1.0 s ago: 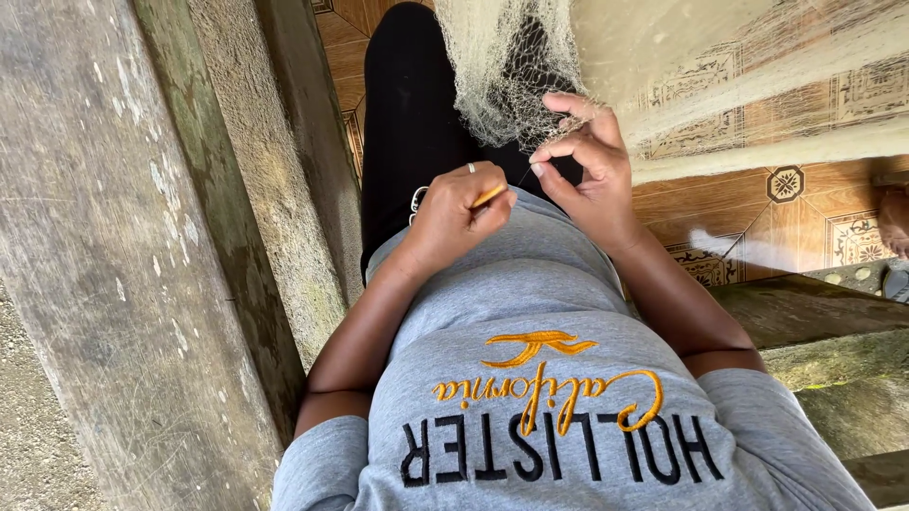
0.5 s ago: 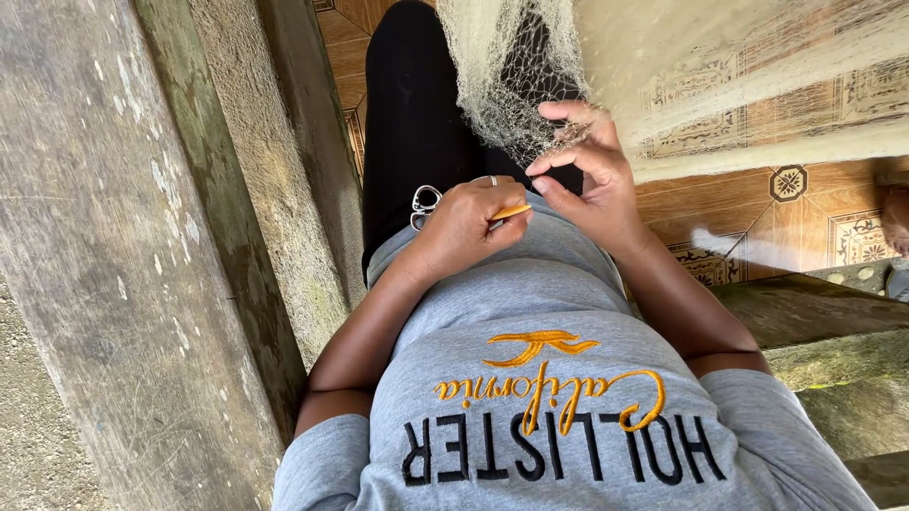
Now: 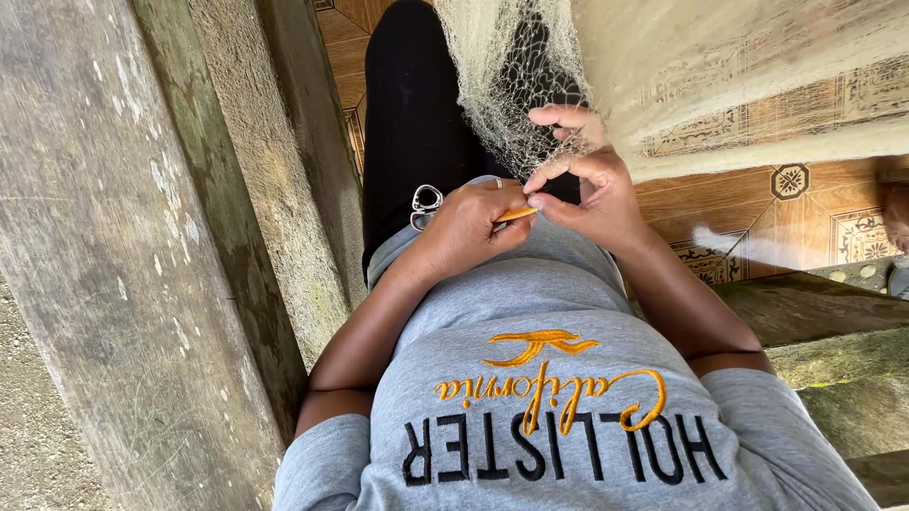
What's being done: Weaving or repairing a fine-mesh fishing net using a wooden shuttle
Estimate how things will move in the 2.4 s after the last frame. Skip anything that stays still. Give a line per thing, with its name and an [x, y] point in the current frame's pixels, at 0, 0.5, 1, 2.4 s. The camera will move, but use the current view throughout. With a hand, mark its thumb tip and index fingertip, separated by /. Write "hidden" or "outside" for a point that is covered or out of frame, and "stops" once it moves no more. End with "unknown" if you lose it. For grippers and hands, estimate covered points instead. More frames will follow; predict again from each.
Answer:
orange netting shuttle: [516, 214] [516, 216] [498, 204] [444, 166]
left hand: [533, 219]/[520, 223] [532, 221]/[516, 222] [522, 203]/[502, 213] [489, 163]/[479, 183]
right hand: [524, 199]/[529, 188] [522, 201]/[533, 196] [544, 186]/[552, 182] [636, 76]/[644, 82]

